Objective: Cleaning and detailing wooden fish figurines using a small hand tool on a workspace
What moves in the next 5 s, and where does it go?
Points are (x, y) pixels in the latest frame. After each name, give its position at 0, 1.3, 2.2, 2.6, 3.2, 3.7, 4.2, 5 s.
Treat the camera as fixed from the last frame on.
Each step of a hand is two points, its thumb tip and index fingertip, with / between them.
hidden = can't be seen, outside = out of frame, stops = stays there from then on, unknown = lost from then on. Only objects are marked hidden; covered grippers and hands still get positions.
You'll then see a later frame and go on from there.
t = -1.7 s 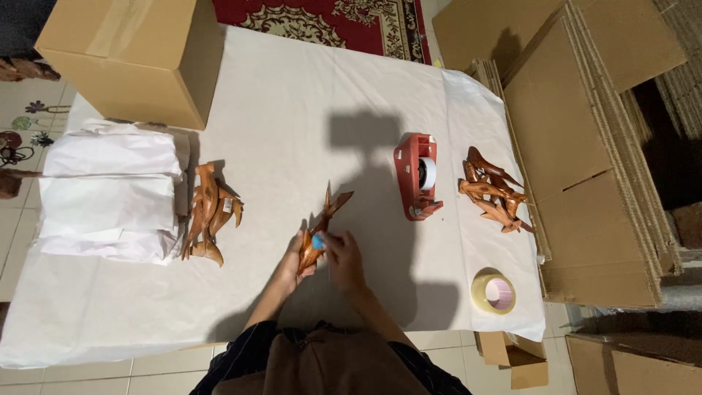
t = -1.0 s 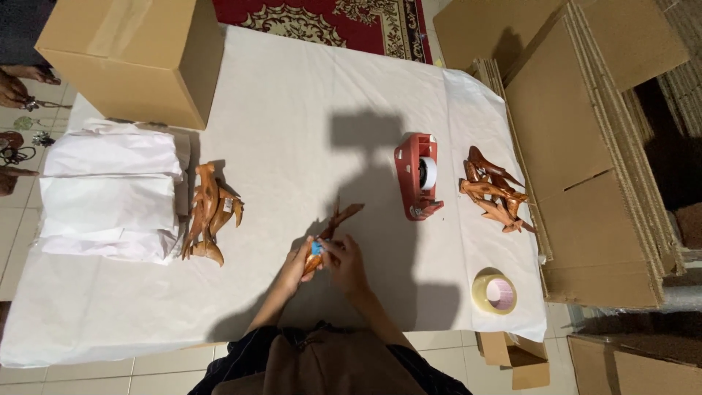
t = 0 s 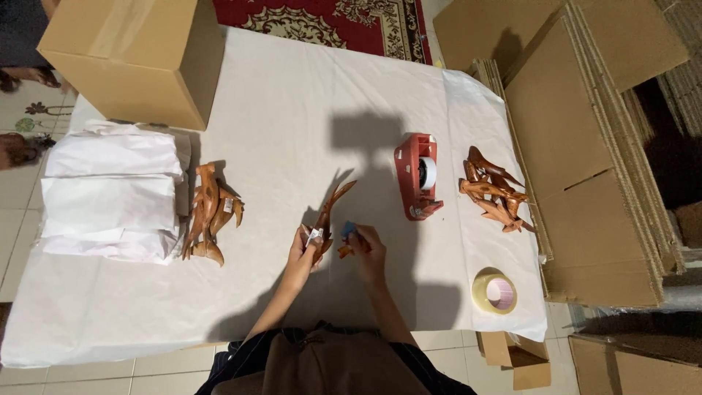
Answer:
carved wooden shark figurine: (324, 223) (326, 226) (333, 251) (333, 253) (335, 250) (334, 251) (337, 254) (335, 240)
small multicolored cloth: (348, 236) (340, 244) (340, 230) (341, 234) (361, 223) (342, 238) (363, 209) (361, 221)
left hand: (318, 238)/(318, 236) (324, 245)/(321, 231) (327, 242)/(327, 264) (325, 245)/(327, 263) (326, 246)/(329, 263) (328, 245)/(332, 262) (329, 251)/(330, 266) (335, 253)/(332, 239)
right hand: (352, 234)/(352, 224) (337, 243)/(338, 235) (348, 228)/(346, 220) (345, 234)/(345, 225) (362, 221)/(364, 216) (340, 239)/(341, 235) (365, 213)/(365, 207) (359, 229)/(360, 218)

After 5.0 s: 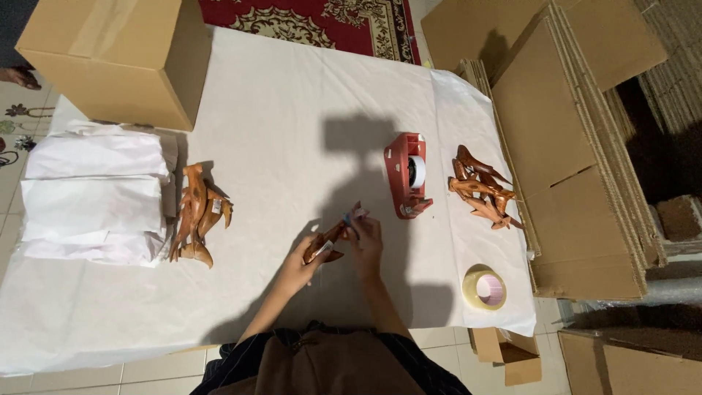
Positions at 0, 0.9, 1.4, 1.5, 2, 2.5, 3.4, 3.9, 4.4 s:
small multicolored cloth: (352, 218) (338, 220) (375, 216) (357, 224) (345, 237) (376, 211) (341, 228) (353, 232) (359, 235)
left hand: (326, 251)/(323, 237) (326, 247)/(324, 244) (324, 246)/(315, 225) (325, 250)/(318, 227) (325, 249)/(319, 226) (323, 253)/(320, 230) (325, 258)/(322, 235) stops
right hand: (350, 227)/(351, 216) (336, 228)/(336, 221) (385, 214)/(384, 211) (362, 222)/(363, 217) (349, 213)/(343, 218) (387, 200)/(382, 203) (348, 236)/(339, 231) (359, 224)/(357, 221) (362, 225)/(367, 219)

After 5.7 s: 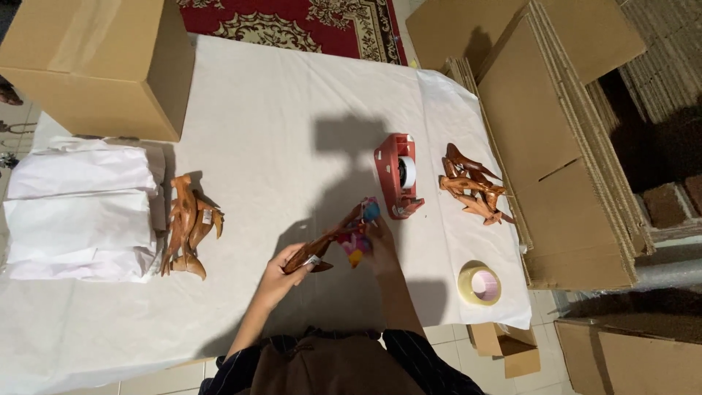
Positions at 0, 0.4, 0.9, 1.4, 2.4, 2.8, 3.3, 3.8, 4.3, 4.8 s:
carved wooden shark figurine: (315, 249) (320, 255) (319, 259) (324, 262) (318, 259) (300, 246) (293, 269) (297, 266) (300, 266) (304, 269)
small multicolored cloth: (358, 232) (354, 230) (358, 228) (366, 231) (366, 222) (347, 228) (303, 245) (305, 246) (307, 249) (316, 257)
left hand: (310, 268)/(308, 248) (313, 275)/(312, 252) (318, 276)/(314, 249) (314, 273)/(315, 253) (307, 267)/(304, 254) (290, 264)/(284, 255) (283, 254)/(290, 258) (296, 261)/(294, 255) (310, 272)/(298, 247) (310, 274)/(301, 250)
right hand: (368, 224)/(367, 208) (348, 232)/(351, 236) (364, 221)/(364, 232) (368, 222)/(370, 231) (379, 224)/(374, 223) (352, 239)/(350, 238) (299, 270)/(298, 251) (300, 269)/(305, 277) (307, 264)/(309, 259) (311, 267)/(317, 254)

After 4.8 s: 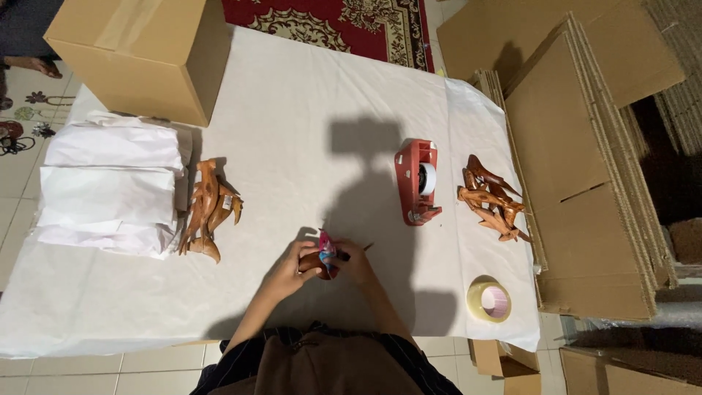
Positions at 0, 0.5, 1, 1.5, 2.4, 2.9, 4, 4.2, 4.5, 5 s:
carved wooden shark figurine: (315, 261) (311, 258) (319, 257) (314, 253) (298, 227) (311, 271) (335, 259) (324, 255) (324, 249) (312, 251)
small multicolored cloth: (327, 251) (327, 249) (341, 254) (326, 265) (285, 263) (315, 225) (360, 223) (378, 223) (343, 228) (334, 241)
left hand: (320, 267)/(314, 243) (316, 263)/(314, 249) (313, 260)/(312, 248) (305, 248)/(300, 235) (295, 228)/(303, 236) (313, 230)/(323, 239) (346, 264)/(340, 233) (319, 254)/(319, 229) (320, 249)/(314, 216) (299, 239)/(313, 220)
right hand: (321, 261)/(328, 249) (327, 255)/(323, 255) (342, 255)/(345, 258) (328, 257)/(328, 256) (298, 286)/(289, 262) (325, 251)/(318, 216) (379, 207)/(367, 218) (385, 207)/(387, 198) (350, 231)/(357, 209) (324, 243)/(327, 231)

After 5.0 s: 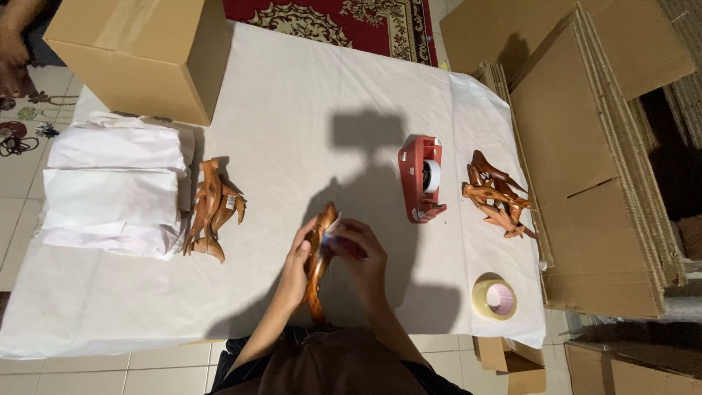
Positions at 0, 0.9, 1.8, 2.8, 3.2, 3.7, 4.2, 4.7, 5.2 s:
carved wooden shark figurine: (319, 250) (332, 264) (333, 248) (331, 253) (332, 251) (331, 253) (333, 252) (332, 252) (339, 252)
small multicolored cloth: (341, 240) (360, 226) (376, 228) (367, 250) (381, 243) (364, 255) (363, 254) (363, 253) (371, 236)
left hand: (306, 239)/(319, 219) (326, 240)/(338, 263) (332, 262)/(335, 230) (311, 262)/(315, 265) (313, 259)/(328, 251) (314, 263)/(314, 265) (324, 259)/(320, 266) (318, 256)/(321, 257) (322, 258)/(336, 253)
right hand: (331, 243)/(334, 230) (364, 218)/(363, 232) (396, 221)/(380, 211) (361, 252)/(355, 233) (383, 249)/(382, 242) (359, 247)/(353, 237) (359, 244)/(353, 232) (359, 246)/(355, 234) (397, 240)/(378, 218)

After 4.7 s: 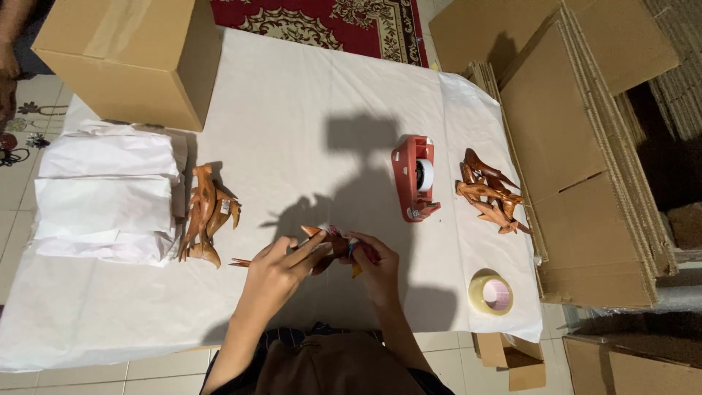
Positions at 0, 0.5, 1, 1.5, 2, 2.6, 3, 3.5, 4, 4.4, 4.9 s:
carved wooden shark figurine: (326, 252) (332, 252) (315, 244) (315, 233) (321, 232) (314, 232) (290, 229) (289, 227) (283, 233) (285, 241) (297, 251)
small multicolored cloth: (358, 252) (365, 235) (375, 235) (342, 225) (349, 213) (341, 218) (300, 260) (321, 259) (325, 282) (340, 280) (366, 268)
left hand: (312, 257)/(315, 258) (316, 259)/(329, 254) (309, 258)/(312, 226) (313, 245)/(316, 229) (318, 249)/(324, 236) (310, 230)/(321, 230) (275, 229)/(301, 220) (279, 224)/(282, 216) (290, 229)/(259, 221) (285, 230)/(266, 220) (284, 245)/(283, 237)
right hand: (353, 246)/(349, 234) (390, 238)/(371, 217) (392, 233)/(386, 227) (337, 260)/(334, 225) (336, 252)/(341, 218) (320, 255)/(328, 220) (310, 286)/(293, 265) (342, 247)/(316, 234) (310, 279)/(311, 273) (329, 261)/(328, 273) (350, 252)/(354, 267)

